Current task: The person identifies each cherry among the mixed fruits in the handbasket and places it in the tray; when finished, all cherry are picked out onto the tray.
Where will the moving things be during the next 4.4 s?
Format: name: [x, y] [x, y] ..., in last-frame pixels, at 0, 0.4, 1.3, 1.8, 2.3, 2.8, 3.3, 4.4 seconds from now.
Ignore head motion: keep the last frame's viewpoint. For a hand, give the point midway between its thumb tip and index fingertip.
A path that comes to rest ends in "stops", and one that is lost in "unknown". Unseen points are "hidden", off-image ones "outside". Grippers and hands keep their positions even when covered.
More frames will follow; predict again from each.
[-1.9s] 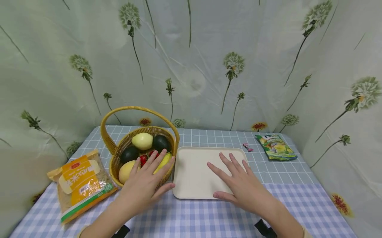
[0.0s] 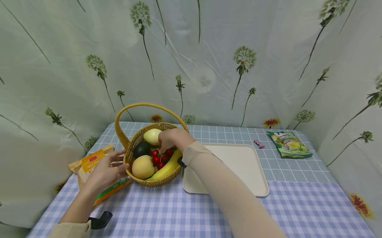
red cherry: [169, 152] [169, 152] hidden hidden hidden hidden hidden [174, 165]
right hand: [158, 151] [163, 155] [166, 156] [166, 155] [163, 162] [161, 163] [159, 164] [169, 172]

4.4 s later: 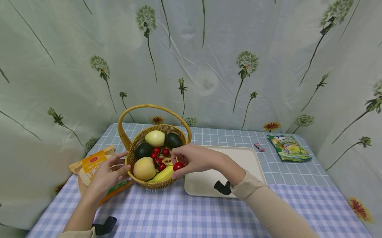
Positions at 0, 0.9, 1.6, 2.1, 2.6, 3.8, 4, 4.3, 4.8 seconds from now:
red cherry: [178, 167] [206, 154] [198, 152] [198, 155] [197, 156] stops
right hand: [172, 173] [200, 157] [193, 156] [195, 157] [196, 159] [192, 157] [193, 156] [195, 150] [184, 155]

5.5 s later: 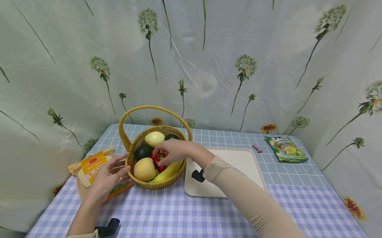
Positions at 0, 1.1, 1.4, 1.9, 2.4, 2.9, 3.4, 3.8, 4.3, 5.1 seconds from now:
red cherry: [165, 154] hidden hidden hidden hidden hidden [162, 152] [169, 159] [196, 156] [208, 154]
right hand: [154, 162] [157, 157] [160, 160] [165, 162] [164, 164] [162, 163] [157, 160] [166, 161] [193, 159] [206, 155]

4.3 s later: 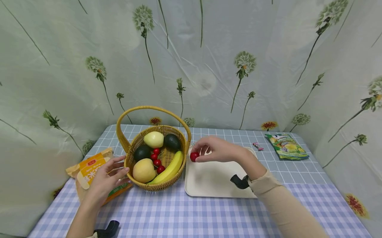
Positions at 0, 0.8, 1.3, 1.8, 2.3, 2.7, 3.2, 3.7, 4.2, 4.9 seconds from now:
red cherry: [195, 157] [208, 153] stops
right hand: [192, 159] [206, 155] [203, 155] [203, 156] [203, 155] [205, 150] [201, 162] [179, 168] [157, 160] [151, 157]

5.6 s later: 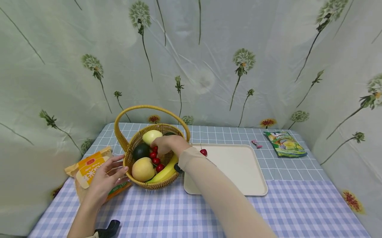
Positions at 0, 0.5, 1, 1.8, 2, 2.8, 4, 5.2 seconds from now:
red cherry: [155, 149] hidden hidden [158, 154] [158, 154] [159, 152] [196, 156] [216, 151]
right hand: [152, 153] [154, 157] [157, 159] [156, 158] [156, 158] [155, 158] [192, 163] [212, 155]

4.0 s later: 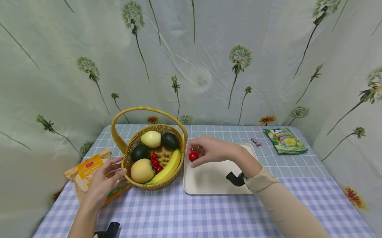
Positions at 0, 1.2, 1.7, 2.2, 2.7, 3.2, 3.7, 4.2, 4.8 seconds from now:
red cherry: [193, 156] [214, 151] [214, 151] [214, 151] [214, 152] [214, 151] [213, 152] hidden hidden
right hand: [189, 163] [211, 154] [209, 155] [209, 155] [210, 155] [213, 153] [212, 153] [205, 158] [178, 160]

